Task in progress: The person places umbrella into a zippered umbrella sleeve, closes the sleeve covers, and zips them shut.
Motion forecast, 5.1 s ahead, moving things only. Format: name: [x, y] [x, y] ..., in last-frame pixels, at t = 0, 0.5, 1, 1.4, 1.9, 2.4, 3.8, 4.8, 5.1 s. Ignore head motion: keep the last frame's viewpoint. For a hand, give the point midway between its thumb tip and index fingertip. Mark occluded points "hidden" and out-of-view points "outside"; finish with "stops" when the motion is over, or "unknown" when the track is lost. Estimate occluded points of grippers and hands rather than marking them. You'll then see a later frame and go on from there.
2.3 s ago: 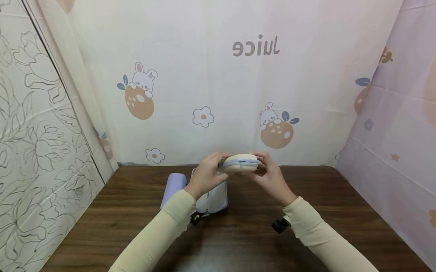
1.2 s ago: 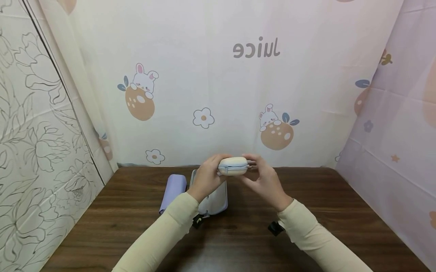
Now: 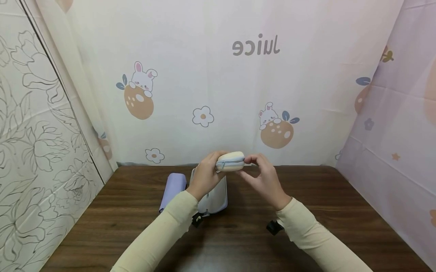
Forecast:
right hand: [248, 169] [249, 168] [241, 171] [235, 170] [235, 165] [236, 169] [244, 170] [249, 170] [249, 168]

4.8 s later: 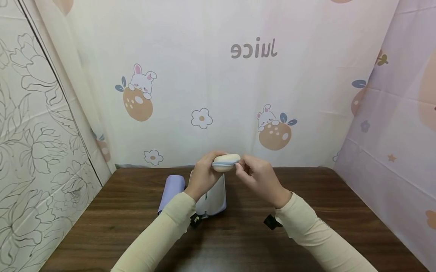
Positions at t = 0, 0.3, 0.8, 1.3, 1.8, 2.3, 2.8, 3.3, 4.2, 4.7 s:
right hand: [247, 171] [248, 169] [246, 167] [247, 166] [248, 165] [249, 164] [247, 162] [244, 162] [248, 166] [252, 164]

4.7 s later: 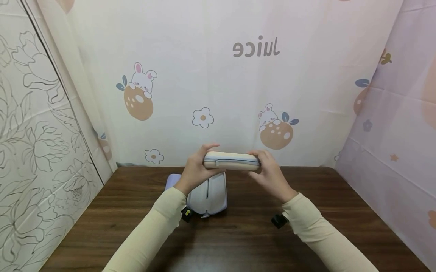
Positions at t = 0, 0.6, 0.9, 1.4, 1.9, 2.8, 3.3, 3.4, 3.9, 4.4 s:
right hand: [253, 164] [254, 163] [254, 164] [240, 167] [228, 169] [228, 166] [230, 166] [231, 166] [235, 165] [236, 165]

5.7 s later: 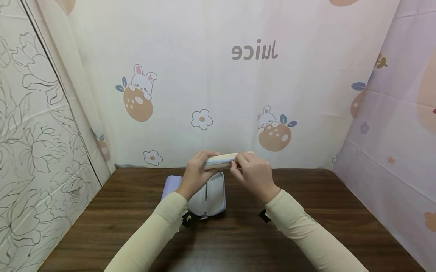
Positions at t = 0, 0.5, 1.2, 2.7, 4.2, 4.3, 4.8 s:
right hand: [245, 165] [248, 164] [252, 164] [258, 163] [263, 161] stops

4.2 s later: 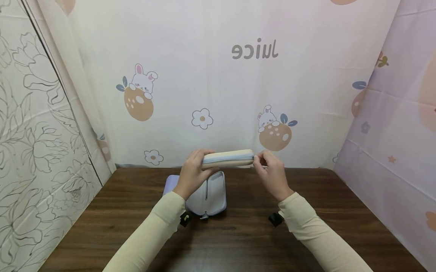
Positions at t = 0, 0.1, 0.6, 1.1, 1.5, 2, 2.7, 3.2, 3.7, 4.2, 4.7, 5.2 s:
left hand: [223, 162] [222, 162] [221, 162] [221, 162] [222, 162] [223, 163] [229, 163] [236, 165] stops
right hand: [264, 161] [264, 160] [265, 160] [262, 157] [255, 157] [256, 158] [252, 163] [248, 167] [244, 168] [237, 168] stops

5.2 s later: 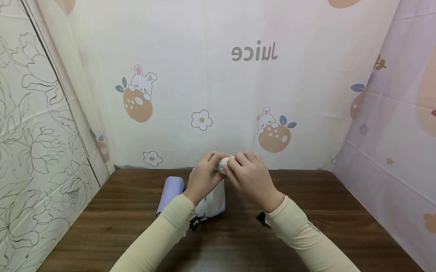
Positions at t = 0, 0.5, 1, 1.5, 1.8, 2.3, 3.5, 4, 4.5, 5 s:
right hand: [235, 167] [237, 168] [243, 165] [244, 166] [246, 167] [247, 167] [252, 166] [251, 165] [251, 165] [259, 163]

